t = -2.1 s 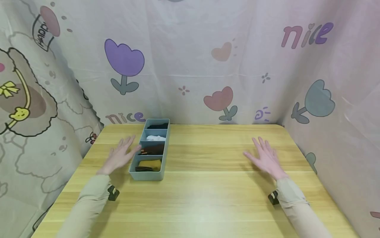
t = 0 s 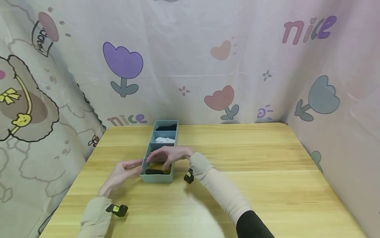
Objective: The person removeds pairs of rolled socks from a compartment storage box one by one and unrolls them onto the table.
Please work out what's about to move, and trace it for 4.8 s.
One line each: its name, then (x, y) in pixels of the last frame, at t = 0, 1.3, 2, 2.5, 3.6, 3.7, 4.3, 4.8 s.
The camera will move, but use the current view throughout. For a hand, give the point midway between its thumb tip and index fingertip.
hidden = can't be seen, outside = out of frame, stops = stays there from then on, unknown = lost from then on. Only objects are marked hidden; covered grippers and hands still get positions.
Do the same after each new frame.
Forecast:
yellow sock with striped cuff: (158, 168) (157, 170) (157, 166) (168, 161) (198, 165) (199, 165) (204, 162) (203, 162)
yellow sock with striped cuff: hidden hidden hidden (163, 176) (196, 179) (196, 179) (200, 174) (200, 175)
left hand: (137, 166) (137, 167) (136, 166) (134, 166) (189, 168) (191, 165) (194, 160) (193, 161)
right hand: (150, 168) (149, 175) (153, 167) (166, 159) (199, 164) (200, 164) (205, 161) (207, 160)

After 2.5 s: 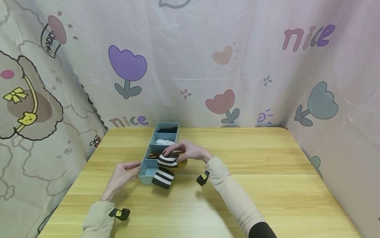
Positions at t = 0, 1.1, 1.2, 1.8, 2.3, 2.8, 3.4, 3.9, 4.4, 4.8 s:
yellow sock with striped cuff: (170, 161) (199, 166) (200, 166) (205, 163) (204, 163) (204, 165) stops
yellow sock with striped cuff: (164, 177) (196, 181) (196, 181) (200, 176) (201, 177) (201, 178) (201, 178) (201, 181) hidden hidden
left hand: (135, 166) (190, 169) (191, 167) (194, 162) (194, 163) (193, 164) (195, 170) (195, 173) (199, 174) (199, 174)
right hand: (167, 160) (200, 166) (200, 166) (206, 163) (207, 163) (207, 162) (204, 166) (204, 164) (204, 158) (202, 157)

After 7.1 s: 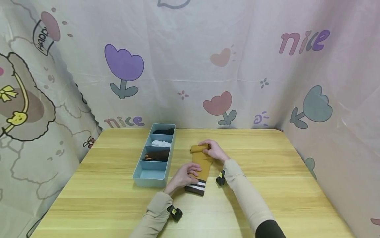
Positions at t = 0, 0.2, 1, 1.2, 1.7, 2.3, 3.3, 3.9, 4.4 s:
right hand: (197, 149) (197, 148) (197, 146) (197, 145) (196, 143) (196, 140) (192, 141) (193, 139) (196, 139)

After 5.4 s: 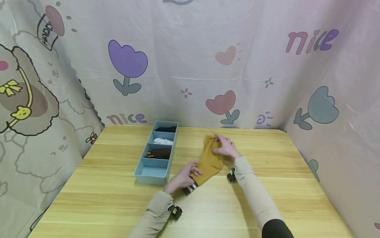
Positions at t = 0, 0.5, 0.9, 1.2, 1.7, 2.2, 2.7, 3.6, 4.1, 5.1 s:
yellow sock with striped cuff: (210, 163) (210, 163) (210, 163) (210, 163) (211, 162) (210, 162) (209, 162) (205, 157) (200, 155) (201, 151)
left hand: (192, 175) (192, 170) (194, 170) (191, 168) (190, 162) (194, 160) (192, 154) (186, 148) (183, 144) (187, 135)
right hand: (210, 143) (214, 146) (218, 149) (222, 152) (228, 160) (223, 156) (224, 160) (218, 164) (212, 161) (210, 158)

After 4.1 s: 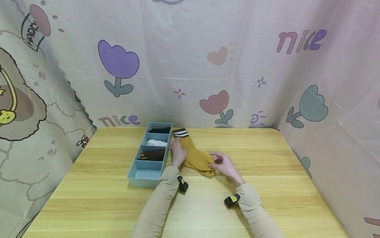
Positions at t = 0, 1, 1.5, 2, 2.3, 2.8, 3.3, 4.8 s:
yellow sock with striped cuff: (195, 155) (195, 151) (207, 147) (210, 151) (210, 152) (209, 150) (208, 148) (206, 148)
left hand: (177, 145) (181, 136) (193, 131) (196, 138) (198, 146) (195, 146) stops
right hand: (206, 161) (205, 159) (223, 154) (225, 160) (223, 158) (215, 157) (209, 162) (215, 160)

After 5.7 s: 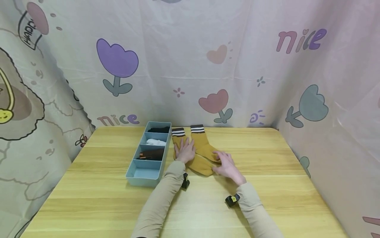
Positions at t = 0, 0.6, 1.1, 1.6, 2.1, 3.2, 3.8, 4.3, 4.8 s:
yellow sock with striped cuff: (192, 162) (193, 163) (181, 142) stops
left hand: (191, 144) (192, 143) (190, 140) (180, 143) (149, 150) (129, 162) stops
right hand: (209, 162) (210, 160) (208, 155) (201, 153) (185, 150) (143, 153) (140, 159) stops

